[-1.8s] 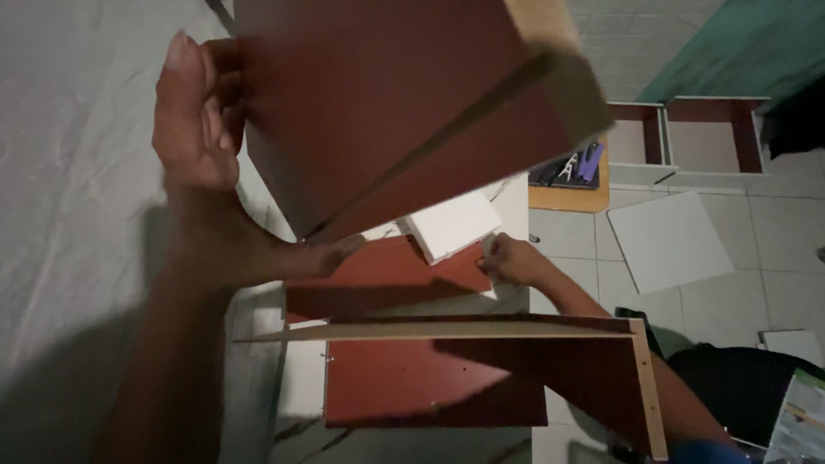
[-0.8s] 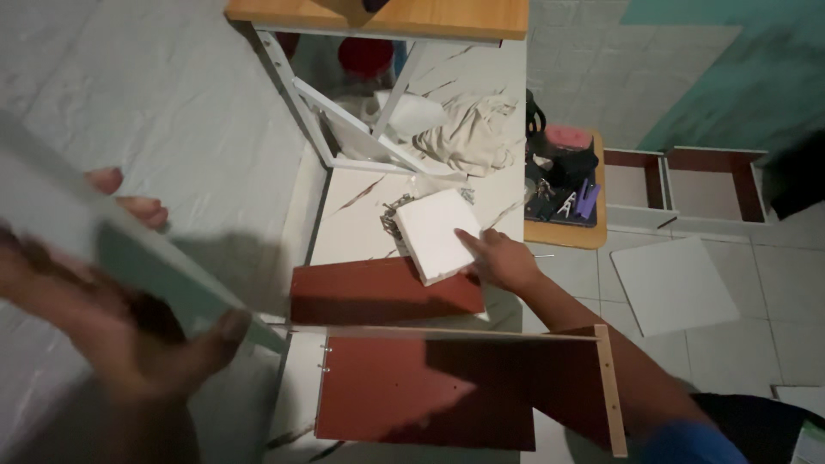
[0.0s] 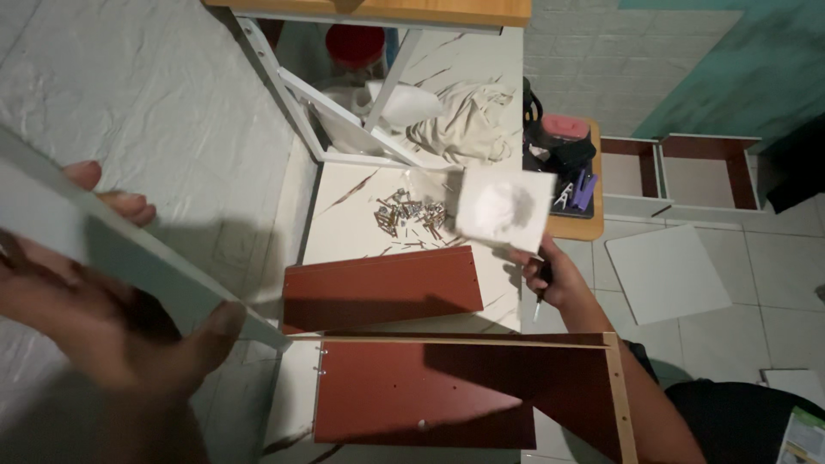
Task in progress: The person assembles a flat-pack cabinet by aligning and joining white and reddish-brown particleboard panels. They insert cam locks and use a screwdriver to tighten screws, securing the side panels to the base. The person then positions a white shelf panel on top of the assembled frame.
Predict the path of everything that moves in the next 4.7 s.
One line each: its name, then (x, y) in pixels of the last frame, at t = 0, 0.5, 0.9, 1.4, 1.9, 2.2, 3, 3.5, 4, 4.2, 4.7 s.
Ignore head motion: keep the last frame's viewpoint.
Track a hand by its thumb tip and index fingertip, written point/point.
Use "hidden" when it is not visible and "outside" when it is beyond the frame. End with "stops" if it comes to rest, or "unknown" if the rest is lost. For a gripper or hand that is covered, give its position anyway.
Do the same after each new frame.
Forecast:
reddish-brown grooved side panel: (116, 238) (98, 201) (5, 271) (156, 355) (155, 346) outside (72, 312) (233, 308) (283, 313) (284, 308) (285, 320)
red and white cabinet frame: (451, 365) (451, 365) (451, 365) (451, 365) (451, 365) (451, 365) (426, 369) stops
white styrofoam block: (504, 209) (493, 203) (483, 200) stops
black-handled screwdriver: (543, 281) (537, 282) (609, 251) hidden hidden hidden hidden hidden hidden hidden hidden
left hand: (224, 295)/(31, 239) (230, 291)/outside (181, 347)/outside (187, 441)/(143, 396) (271, 456)/(274, 440) (166, 378)/(187, 405) (201, 394)/(208, 379) (280, 366)/(276, 352) (316, 353)/(307, 344) stops
right hand: (547, 228)/(520, 242) (515, 238)/(525, 240) (594, 226)/(613, 216) outside/(460, 374) (371, 397)/(379, 351) (381, 336)/(386, 282) (369, 317)/(382, 311) (371, 320)/(384, 311) (359, 324)/(375, 319) (361, 322)/(378, 318) (358, 330)/(376, 330)

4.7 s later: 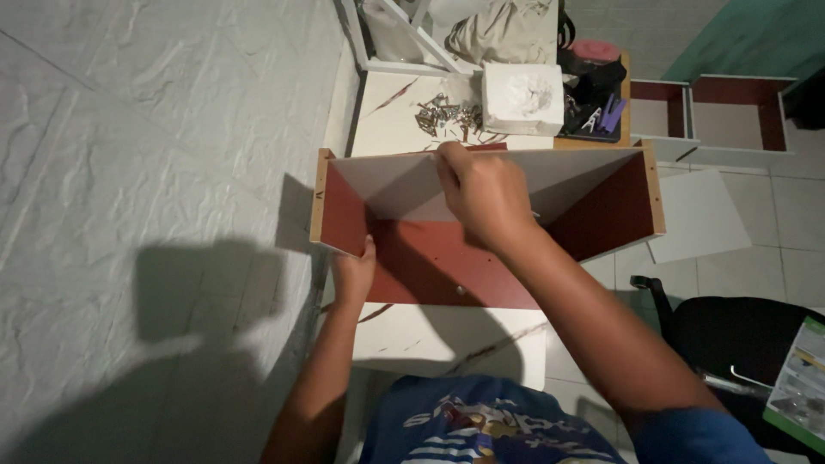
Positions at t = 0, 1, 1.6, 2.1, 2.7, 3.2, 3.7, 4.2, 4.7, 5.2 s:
reddish-brown grooved side panel: (340, 209) (358, 223) (348, 202) (335, 202) (339, 202) (341, 205) (343, 196) (357, 196) (373, 199) (373, 199)
red and white cabinet frame: (477, 219) (481, 220) (486, 216) (475, 207) (480, 209) (478, 213) (477, 211) (489, 211) (501, 210) (501, 210)
black-handled screwdriver: hidden hidden hidden hidden hidden hidden (473, 266) (496, 263) stops
left hand: (370, 237)/(361, 233) (365, 174)/(355, 128) (378, 241)/(359, 238) (369, 239)/(359, 252) (371, 242)/(370, 255) (383, 256)/(365, 251) (454, 299)/(461, 267) (469, 284)/(464, 252) (484, 268)/(481, 257) (484, 268)/(481, 257)
right hand: (436, 159)/(448, 164) (438, 158)/(450, 164) (510, 291)/(535, 311) (545, 251)/(566, 265) (557, 254)/(566, 265) (526, 284)/(524, 283) (486, 271)/(487, 253) (613, 279)/(610, 276) (523, 135)/(518, 128) (487, 130)/(485, 124)

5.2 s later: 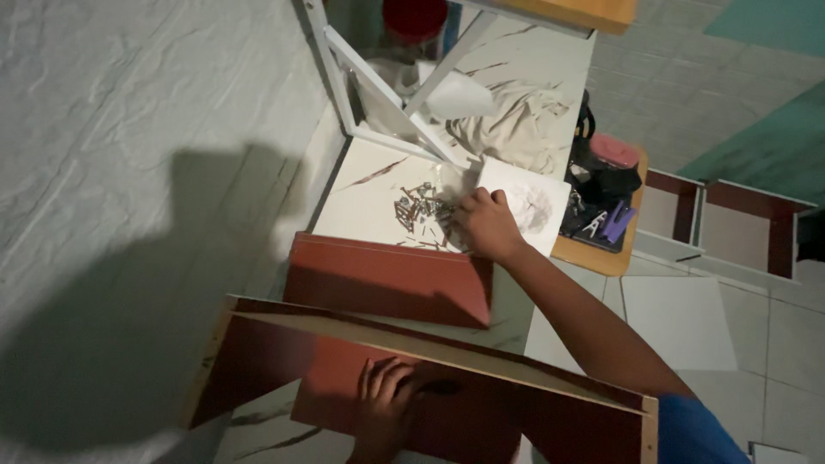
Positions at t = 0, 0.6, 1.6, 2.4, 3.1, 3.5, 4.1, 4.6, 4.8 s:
black-handled screwdriver: (437, 387) (437, 387) (437, 387) (437, 387) (390, 368) (377, 380) (363, 379) (374, 380) (375, 385)
left hand: (417, 394)/(417, 378) (419, 390)/(417, 378) (417, 388)/(416, 377) (422, 391)/(422, 379) (373, 385)/(372, 372) (356, 397)/(354, 387) (348, 392)/(343, 386) (359, 394)/(356, 375) (365, 396)/(367, 372)
right hand: (459, 228)/(459, 221) (456, 231)/(456, 219) (438, 180)/(431, 171) (497, 202)/(492, 185) (394, 444)/(400, 428) (396, 432)/(405, 417) (421, 402)/(420, 391) outside/(402, 456) (422, 410)/(424, 400)

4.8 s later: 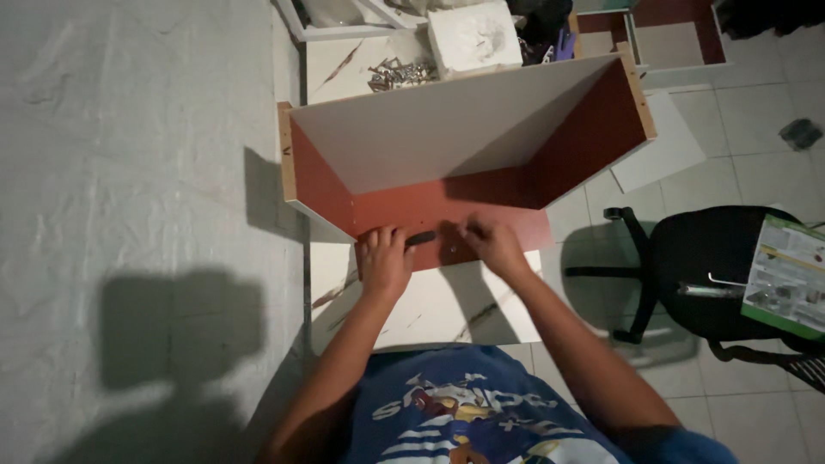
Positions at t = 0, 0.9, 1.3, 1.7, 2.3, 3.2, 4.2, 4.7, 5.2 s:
reddish-brown grooved side panel: (316, 178) (315, 186) (314, 191) (314, 191) (318, 183) (309, 161) (319, 171) (317, 156) (323, 151)
black-handled screwdriver: (418, 240) (413, 244) (413, 244) (404, 243) (342, 247) (352, 230) (361, 296) (453, 316) (475, 296)
left hand: (414, 248)/(406, 230) (367, 223)/(351, 216) (392, 286)/(384, 283) (407, 249)/(397, 240) (362, 233)/(333, 229) (355, 215)/(347, 234) (364, 286)/(363, 279) (457, 301)/(464, 275) (483, 287)/(478, 253)
right hand: (464, 231)/(463, 224) (473, 280)/(467, 270) (465, 277)/(463, 263) (500, 265)/(511, 260) (488, 281)/(492, 268) (476, 292)/(477, 269) (549, 222)/(541, 238) (550, 222)/(544, 236) (557, 217)/(550, 232)

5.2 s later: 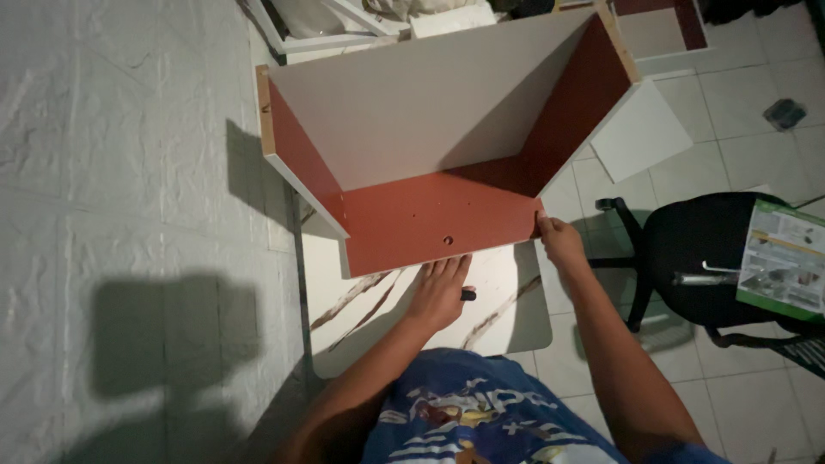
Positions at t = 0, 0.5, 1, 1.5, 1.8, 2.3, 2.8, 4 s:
reddish-brown grooved side panel: (302, 157) (297, 176) (288, 171) (288, 171) (288, 171) (288, 171) (288, 171) (293, 180)
black-handled screwdriver: (465, 295) (424, 319) (413, 237) (414, 211) (419, 263) (442, 269) (443, 260) (443, 260)
silver cam lock: hidden hidden hidden hidden (436, 206) (436, 206) (432, 203) (336, 204)
left hand: (473, 286)/(466, 252) (418, 306)/(434, 285) (407, 232)/(415, 220) (411, 204)/(419, 187) (407, 268)/(414, 236) (426, 292)/(426, 272) (337, 243)/(300, 230) (347, 248)/(331, 236)
right hand: (542, 211)/(537, 226) (529, 216)/(529, 229) (464, 218)/(451, 217) (437, 207)/(437, 191) (430, 264)/(431, 248) (451, 281)/(449, 263) (434, 214)/(433, 195) (339, 207)/(337, 202)

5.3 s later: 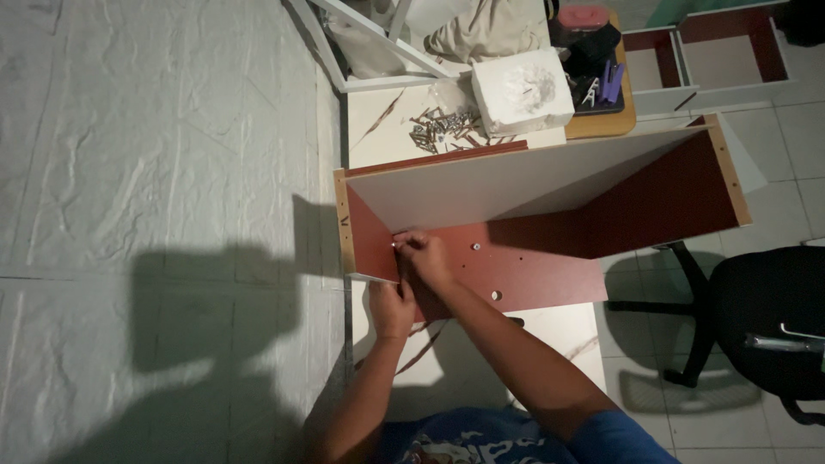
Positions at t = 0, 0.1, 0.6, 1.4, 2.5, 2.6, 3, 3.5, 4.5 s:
silver cam lock: (476, 246) (476, 246) (476, 246) (476, 246) (476, 246) (476, 246) (476, 246) (473, 246) (400, 261)
left hand: (406, 282)/(396, 281) (406, 283)/(399, 286) (407, 281)/(397, 275) (405, 285)/(395, 276) (407, 279)/(393, 270) (407, 282)/(396, 276) (393, 273)/(390, 259) (404, 273)/(398, 282) (405, 278)/(396, 272)
right hand: (398, 243)/(396, 237) (398, 243)/(396, 240) (402, 244)/(403, 238) (403, 245)/(399, 235) (398, 242)/(400, 239) (398, 241)/(398, 241) (410, 270)/(396, 244) (474, 248)/(476, 238) (401, 259)/(400, 250)

